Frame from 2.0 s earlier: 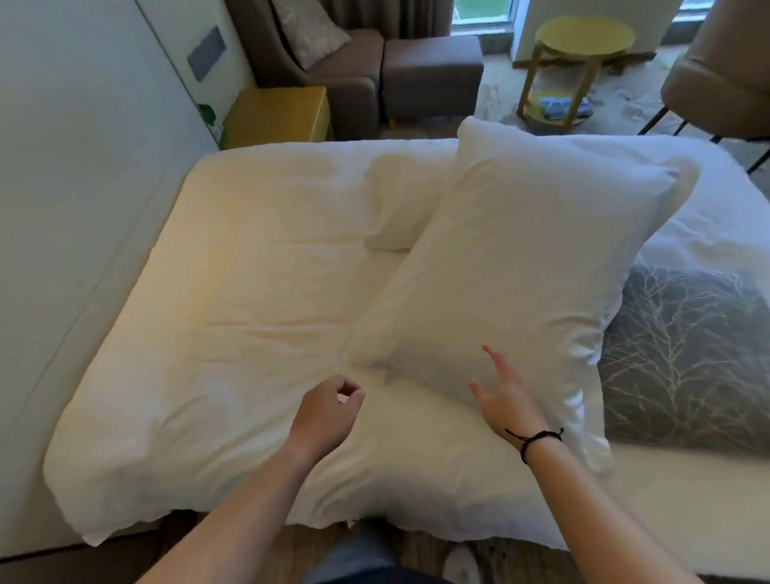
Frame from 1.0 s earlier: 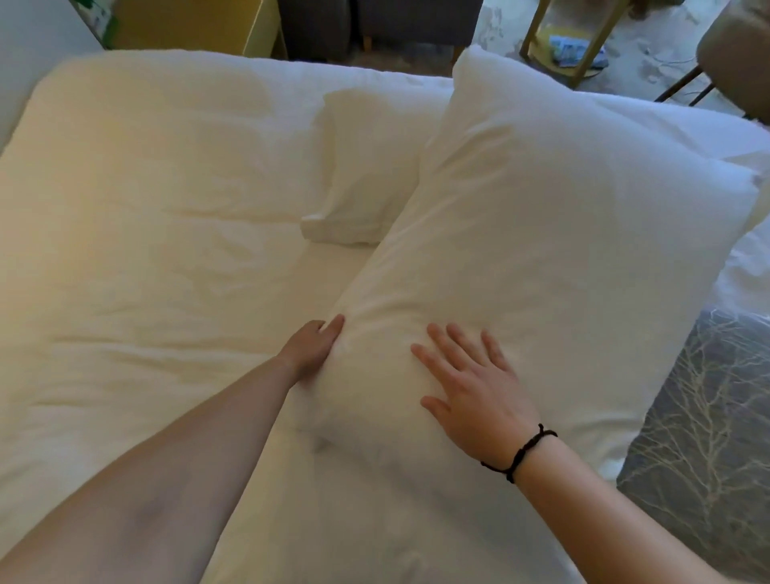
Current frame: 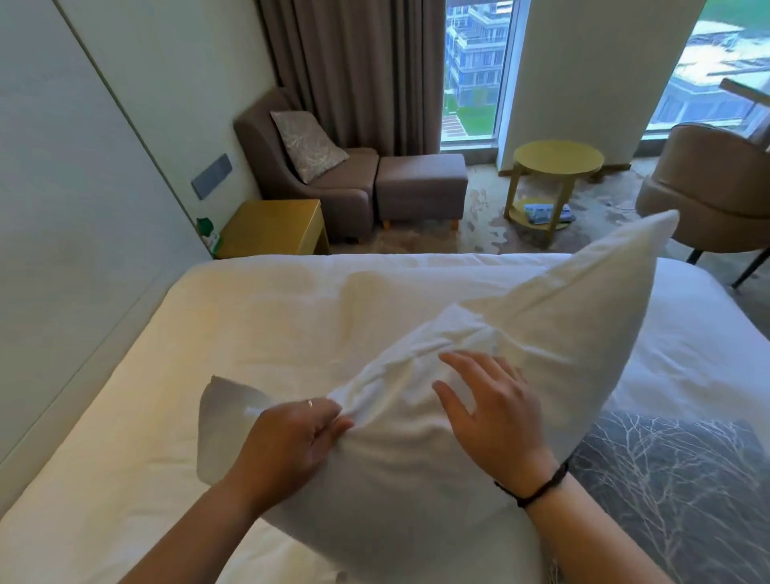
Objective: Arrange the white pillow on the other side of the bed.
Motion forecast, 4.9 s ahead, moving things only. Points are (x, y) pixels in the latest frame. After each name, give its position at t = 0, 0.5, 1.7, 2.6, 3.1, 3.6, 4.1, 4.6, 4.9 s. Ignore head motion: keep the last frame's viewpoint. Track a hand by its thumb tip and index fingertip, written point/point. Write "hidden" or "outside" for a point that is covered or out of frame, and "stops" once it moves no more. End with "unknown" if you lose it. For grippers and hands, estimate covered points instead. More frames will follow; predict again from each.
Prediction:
large white pillow: (451, 421) (449, 430) (443, 443) (450, 463) (265, 506) (125, 551) (140, 537) (120, 497) (24, 413)
left hand: (347, 421)/(321, 437) (312, 460)/(317, 460) (291, 434)/(275, 419) (350, 470)/(332, 483) (120, 445)/(119, 453) outside outside outside outside
right hand: (438, 382)/(441, 356) (446, 397)/(440, 340) (482, 378)/(489, 379) (471, 438)/(465, 381) (310, 406)/(329, 419) (92, 495)/(124, 483) (139, 460)/(147, 470) (143, 384)/(136, 398) (12, 277)/(17, 290)

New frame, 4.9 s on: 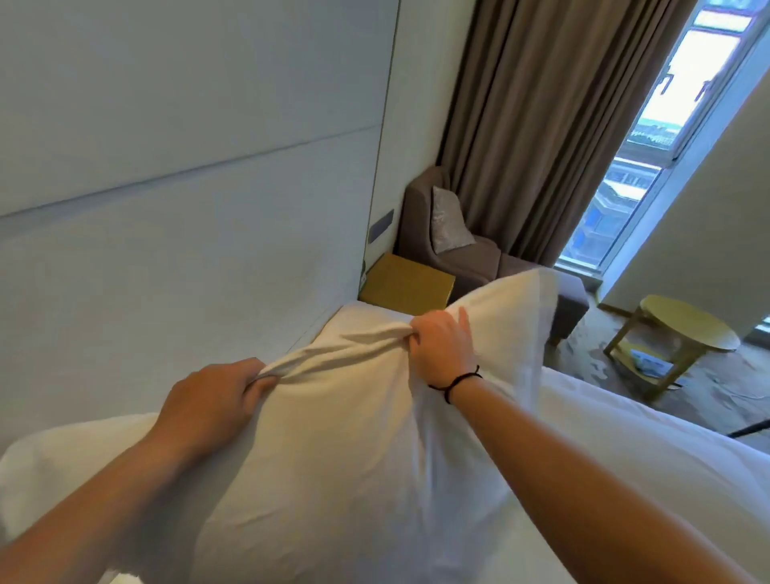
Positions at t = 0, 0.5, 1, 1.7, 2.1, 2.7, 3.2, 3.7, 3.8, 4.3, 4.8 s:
large white pillow: (349, 458) (286, 399) (283, 391) (258, 403) stops
small white pillow: (662, 464) (662, 464) (662, 464) (662, 464) (662, 464) (624, 473) (591, 484) (538, 538) (528, 539) (535, 545) outside
left hand: (273, 373)/(250, 392) (210, 447)/(181, 432) (180, 373)/(152, 398) (372, 487)/(367, 442) (453, 517)/(445, 494) (455, 511)/(451, 483) (466, 488)/(463, 463) (479, 496)/(472, 469) (478, 484)/(468, 464) (473, 467)/(439, 464) outside
right hand: (417, 331)/(412, 342) (227, 438)/(269, 402) (235, 448)/(281, 410) (417, 525)/(437, 512) (539, 556)/(558, 539) (546, 495)/(548, 496) (524, 525)/(528, 531) (461, 581)/(463, 555) (493, 526)/(500, 500) (510, 524)/(519, 495) (577, 535)/(581, 521)

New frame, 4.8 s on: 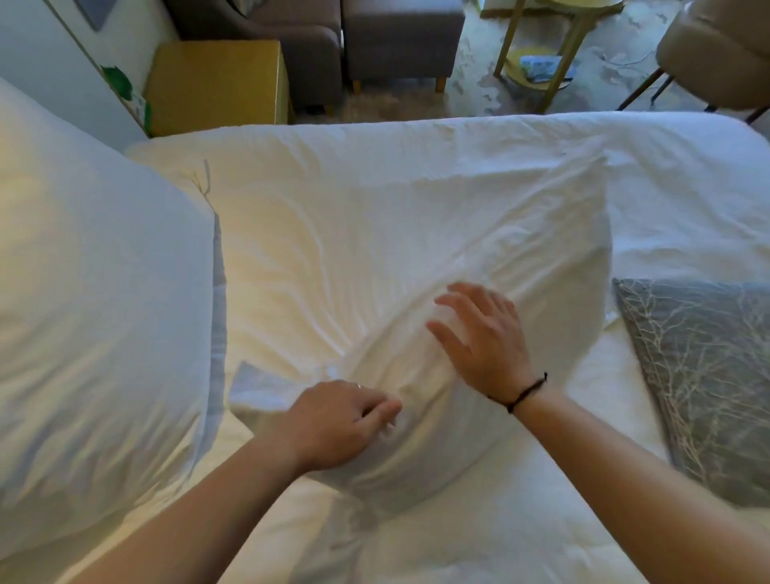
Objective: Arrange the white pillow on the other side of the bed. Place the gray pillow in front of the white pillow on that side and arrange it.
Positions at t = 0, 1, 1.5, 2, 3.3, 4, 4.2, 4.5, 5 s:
small white pillow: (463, 361) (481, 372) (416, 360) (216, 305) (256, 291) (258, 315) (252, 306) (215, 329) (215, 329)
left hand: (395, 399)/(386, 415) (355, 450)/(341, 471) (238, 422)/(228, 471) (59, 473)/(79, 516) (131, 464)/(130, 472) (58, 501)/(34, 533) (116, 476)/(104, 442) (307, 445)/(315, 428) (522, 426)/(516, 405)
right hand: (430, 320)/(438, 298) (481, 359)/(497, 361) (394, 265)/(418, 288) (45, 385)/(62, 325) (125, 437)/(146, 381) (108, 495)/(115, 421) (128, 468)/(133, 415) (386, 431)/(412, 385) (685, 478)/(728, 456)

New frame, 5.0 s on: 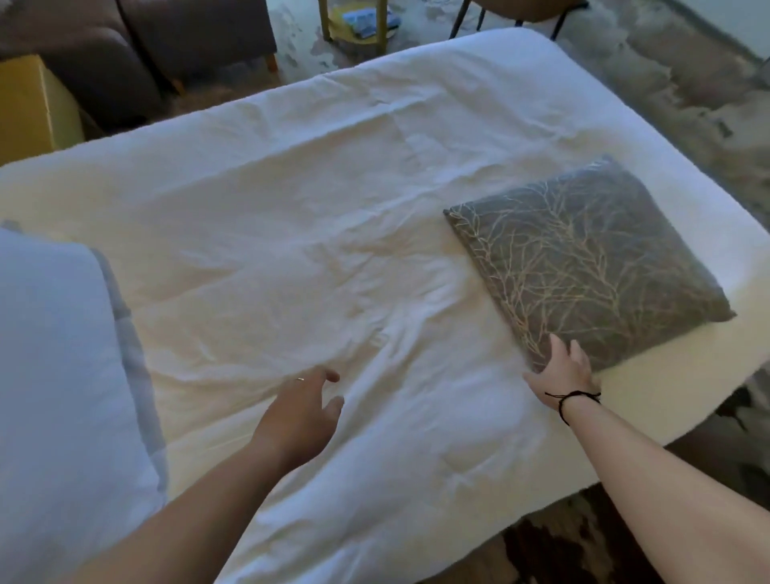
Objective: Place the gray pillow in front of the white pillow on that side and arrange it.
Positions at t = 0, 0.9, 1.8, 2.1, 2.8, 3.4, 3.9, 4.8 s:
gray branch-patterned pillow: (584, 265) (538, 294) (261, 433) (91, 402) outside outside stops
left hand: (338, 393)/(336, 373) (355, 375)/(350, 372) (31, 514)/(55, 541) outside outside outside outside unknown
right hand: (524, 374)/(555, 340) (453, 342)/(444, 333) (152, 351)/(148, 371) outside outside outside outside unknown

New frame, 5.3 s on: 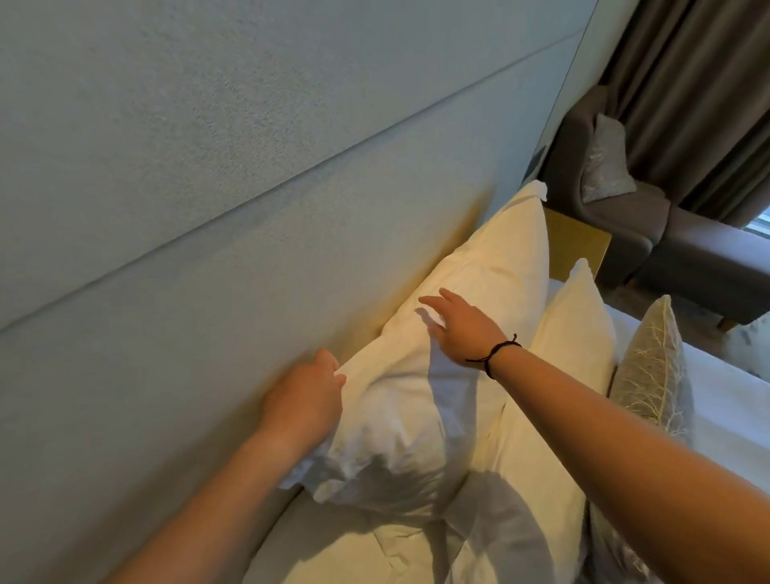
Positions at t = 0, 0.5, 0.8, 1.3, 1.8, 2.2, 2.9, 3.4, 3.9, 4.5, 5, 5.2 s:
large white pillow: (433, 367) (428, 358) (442, 362) (456, 340) (473, 326) (477, 315) (482, 304) (484, 303) (484, 307) (457, 343) (439, 367) (439, 356)
left hand: (342, 368)/(332, 376) (328, 362)/(321, 368) (386, 332)/(371, 316) (425, 277)/(429, 288) (453, 274)/(439, 268) (443, 256)/(438, 265) (448, 258)/(445, 265) (448, 260)/(444, 266) (448, 261)/(443, 267) (457, 319)/(422, 312) (403, 338)/(395, 358) (393, 321)/(382, 343)
right hand: (426, 320)/(422, 298) (389, 308)/(393, 311) (399, 310)/(399, 310) (475, 259)/(458, 255) (500, 228)/(494, 227) (478, 206)/(475, 213) (513, 179)/(515, 162) (503, 177)/(508, 176) (493, 198)/(492, 206) (467, 300)/(453, 285) (467, 271)/(471, 277) (464, 245)/(463, 250)

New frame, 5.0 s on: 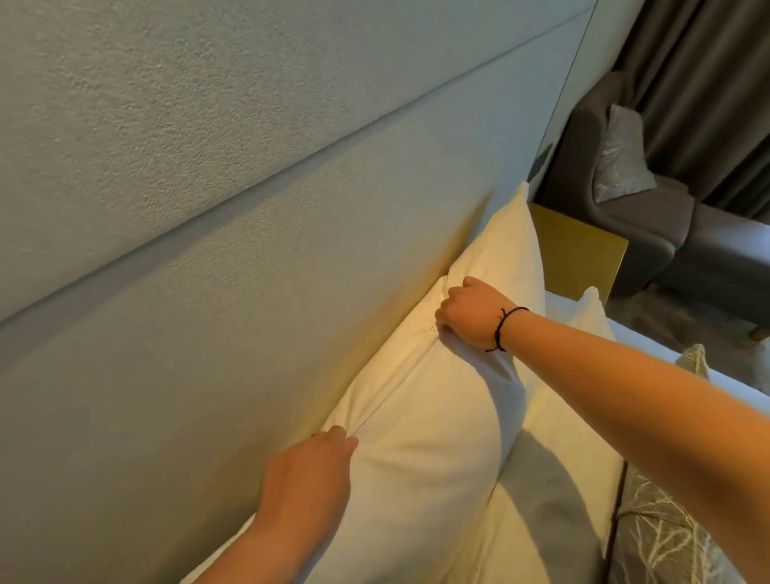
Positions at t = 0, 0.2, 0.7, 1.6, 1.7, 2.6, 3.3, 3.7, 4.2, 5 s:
large white pillow: (415, 434) (414, 422) (388, 439) stops
small white pillow: (547, 482) (547, 482) (533, 511) (564, 530) (542, 529) (548, 582) (560, 561) (573, 545) (671, 543) (671, 543)
gray branch-patterned pillow: (662, 518) (662, 518) (662, 518) (662, 518) (662, 518) (647, 514) (637, 533) (605, 525) (601, 533) (578, 492)
left hand: (349, 430)/(343, 452) (332, 413)/(322, 438) (409, 504)/(405, 481) outside outside outside (564, 429)/(561, 408) (565, 398)/(570, 380) (664, 543)/(626, 540) (655, 541)/(597, 529)
right hand: (445, 320)/(451, 325) (439, 291)/(438, 294) (524, 411)/(503, 401) (577, 431)/(578, 431) (562, 433)/(564, 433) outside outside outside outside/(717, 575) (682, 550)/(666, 547)

